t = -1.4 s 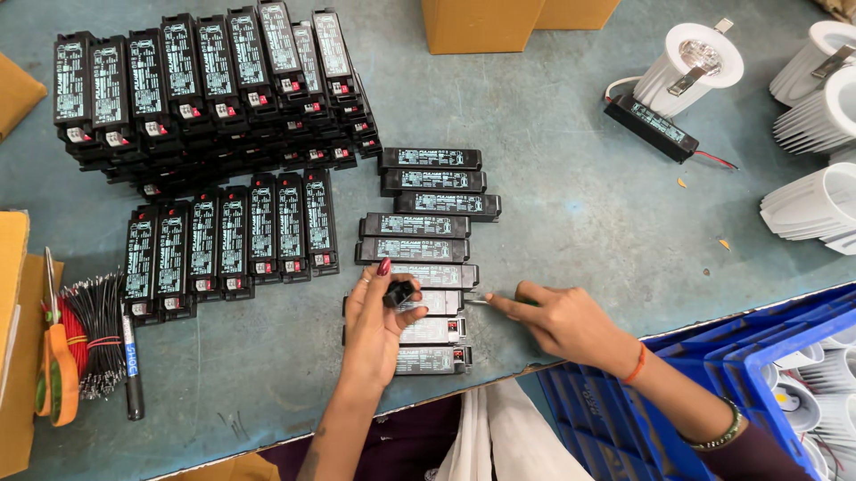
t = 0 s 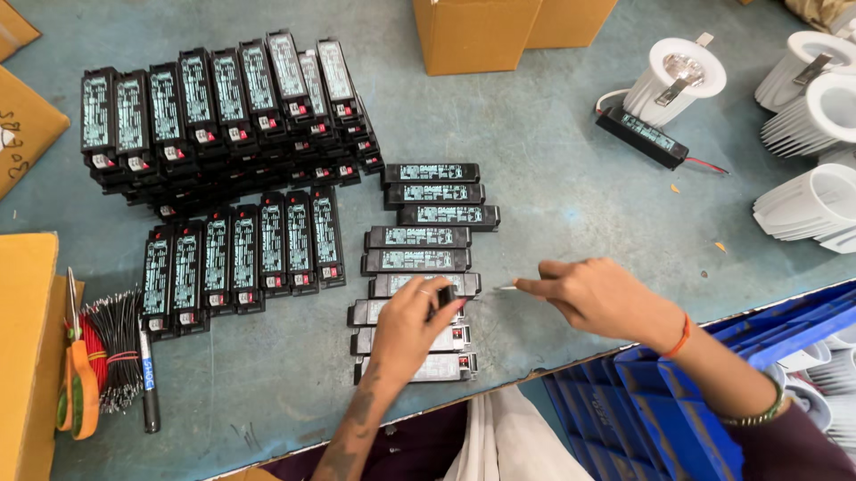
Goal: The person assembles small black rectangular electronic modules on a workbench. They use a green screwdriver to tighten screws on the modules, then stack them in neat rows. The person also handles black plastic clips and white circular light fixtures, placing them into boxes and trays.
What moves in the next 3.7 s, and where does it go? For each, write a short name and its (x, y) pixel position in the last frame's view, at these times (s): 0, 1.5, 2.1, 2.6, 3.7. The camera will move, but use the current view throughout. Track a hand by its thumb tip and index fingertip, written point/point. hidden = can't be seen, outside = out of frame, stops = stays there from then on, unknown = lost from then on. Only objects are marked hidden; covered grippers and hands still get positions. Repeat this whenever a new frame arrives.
green screwdriver: (524, 287) (511, 284) (510, 284) (499, 286) (501, 264)
bunch of black plastic clips: (440, 299) hidden hidden (470, 293) hidden
left hand: (457, 305)/(444, 286) (483, 315)/(474, 273) (486, 317)/(474, 279) (482, 301)/(473, 280) (484, 281)/(465, 251)
right hand: (549, 298)/(512, 278) (534, 299)/(494, 281) (528, 296)/(492, 284) (514, 301)/(495, 287) (518, 278)/(488, 262)

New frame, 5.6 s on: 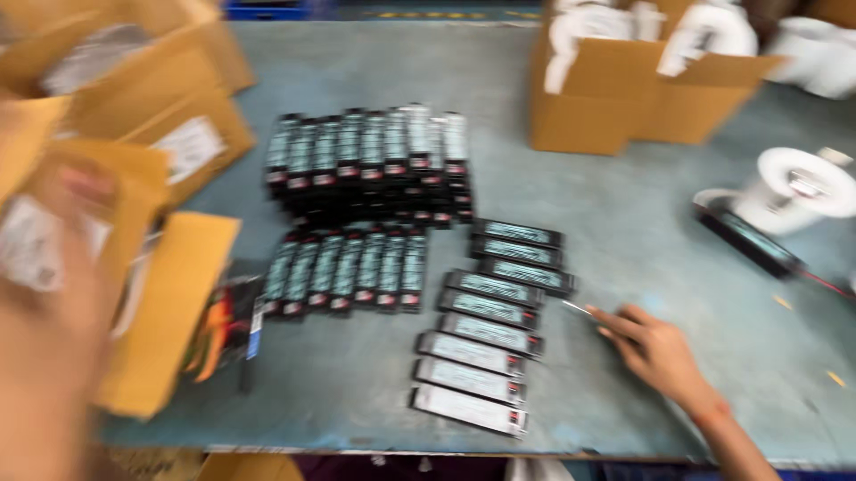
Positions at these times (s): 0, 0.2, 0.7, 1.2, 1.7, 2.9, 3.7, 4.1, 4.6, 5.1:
green screwdriver: (593, 315) (580, 311) (575, 294) (566, 279) (587, 275) (598, 275) (614, 278) (612, 260) (594, 253) (588, 242)
black rectangular module: (516, 253) (516, 253) (516, 253) (516, 253) (516, 253) (516, 253) (516, 253) (529, 241) (518, 240) (518, 244)
bunch of black plastic clips: hidden hidden hidden hidden (487, 251) hidden (487, 230) (533, 242) (552, 242) (555, 246)
left hand: (223, 239)/(187, 195) (490, 296)/(486, 266) (545, 305)/(543, 276) (543, 306)/(540, 274) (494, 247)/(498, 239) (572, 288)/(567, 258) (481, 224)/(486, 214) (550, 250)/(541, 232) (568, 260)/(561, 229) (571, 265)/(565, 234)
right hand: (606, 335)/(594, 312) (596, 327)/(581, 306) (585, 311)/(569, 292) (586, 304)/(558, 287) (603, 293)/(584, 274) (618, 287)/(588, 272) (633, 294)/(611, 275) (623, 273)/(607, 255) (603, 265)/(586, 248) (608, 256)/(581, 247)

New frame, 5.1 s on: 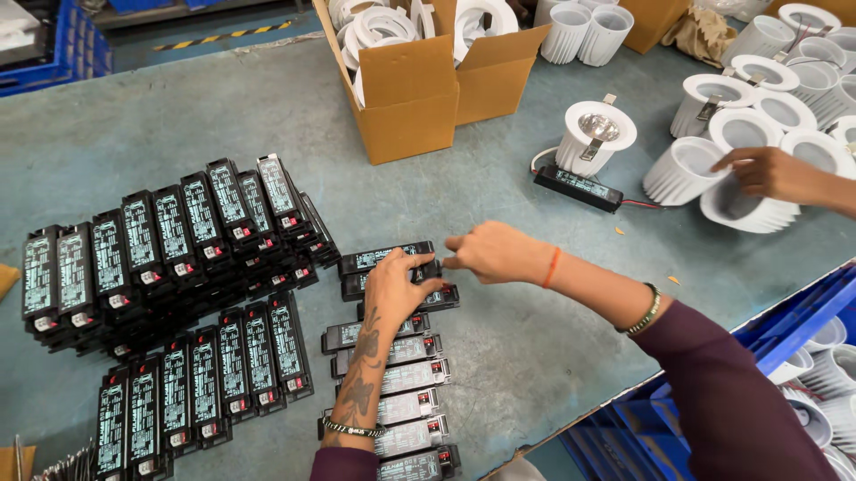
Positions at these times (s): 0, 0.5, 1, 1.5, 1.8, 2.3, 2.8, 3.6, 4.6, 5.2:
green screwdriver: (452, 257) (462, 242) (454, 247) (443, 244) (432, 238) (510, 248) (502, 254) (491, 248) (506, 251) (506, 251)
black rectangular module: (385, 257) (385, 257) (390, 256) (382, 262) (395, 260) (395, 260) (395, 260) (395, 260) (363, 255) (392, 246)
black rectangular module: (391, 279) (398, 282) (398, 282) (398, 282) (398, 282) (398, 282) (398, 282) (398, 282) (376, 272) (402, 263)
black rectangular module: (415, 299) (415, 299) (415, 299) (415, 299) (415, 299) (415, 299) (415, 299) (415, 299) (394, 289) (416, 281)
black rectangular module: (388, 354) (388, 354) (388, 354) (388, 354) (388, 354) (388, 354) (388, 354) (388, 354) (402, 336) (409, 339)
black rectangular module: (396, 378) (396, 378) (396, 378) (396, 378) (396, 378) (396, 378) (396, 378) (396, 378) (417, 355) (420, 357)
black rectangular module: (387, 409) (387, 409) (387, 409) (387, 409) (387, 409) (387, 409) (387, 409) (404, 414) (421, 375) (420, 382)
black rectangular module: (396, 438) (396, 438) (396, 438) (396, 438) (396, 438) (396, 438) (396, 438) (411, 443) (440, 392) (440, 399)
black rectangular module: (408, 466) (408, 466) (408, 466) (408, 466) (408, 466) (408, 466) (408, 466) (420, 469) (468, 408) (473, 406)
bunch of black plastic clips: (424, 273) (363, 258) (402, 250) (415, 252) (390, 242) outside hidden hidden hidden hidden
left hand: (445, 286)/(429, 256) (352, 241)/(363, 238) (420, 253)/(410, 238) (436, 263)/(421, 242) (406, 238)/(396, 230) (82, 243)/(83, 200) unknown
right hand: (474, 264)/(448, 264) (472, 251)/(453, 241) (466, 257)/(446, 246) (470, 245)/(440, 246) (453, 244)/(439, 243) (510, 258)/(505, 241) (491, 266)/(487, 249) (472, 263)/(473, 240) (376, 296)/(359, 241) (458, 410)/(452, 403)

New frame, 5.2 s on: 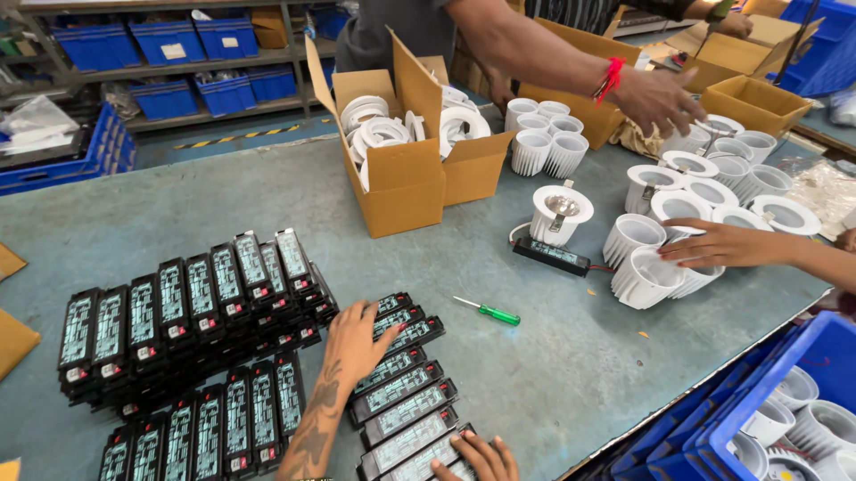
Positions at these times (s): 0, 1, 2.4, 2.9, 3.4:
black rectangular module: (384, 307) (358, 327) hidden hidden hidden
black rectangular module: (392, 322) (378, 336) hidden hidden (335, 395)
black rectangular module: (405, 337) (398, 344) hidden hidden (359, 393)
black rectangular module: (388, 370) (391, 386) (430, 402) (435, 395) (411, 408)
black rectangular module: (397, 390) (413, 393) (458, 401) (463, 396) (441, 404)
black rectangular module: (408, 412) (432, 407) (474, 408) (479, 403) (458, 402)
black rectangular module: (408, 444) (443, 440) (485, 427) (491, 420) (473, 410)
black rectangular module: (428, 462) (468, 452) (507, 418) (512, 411) (489, 393)
black rectangular module: (461, 472) (492, 468) (524, 411) (530, 402) (501, 372)
left hand: (398, 327)/(376, 298) (379, 340)/(347, 321) unknown
right hand: (445, 466)/(438, 458) outside/(479, 438) (517, 432)/(544, 381) (533, 407)/(553, 365) (512, 382)/(513, 344)

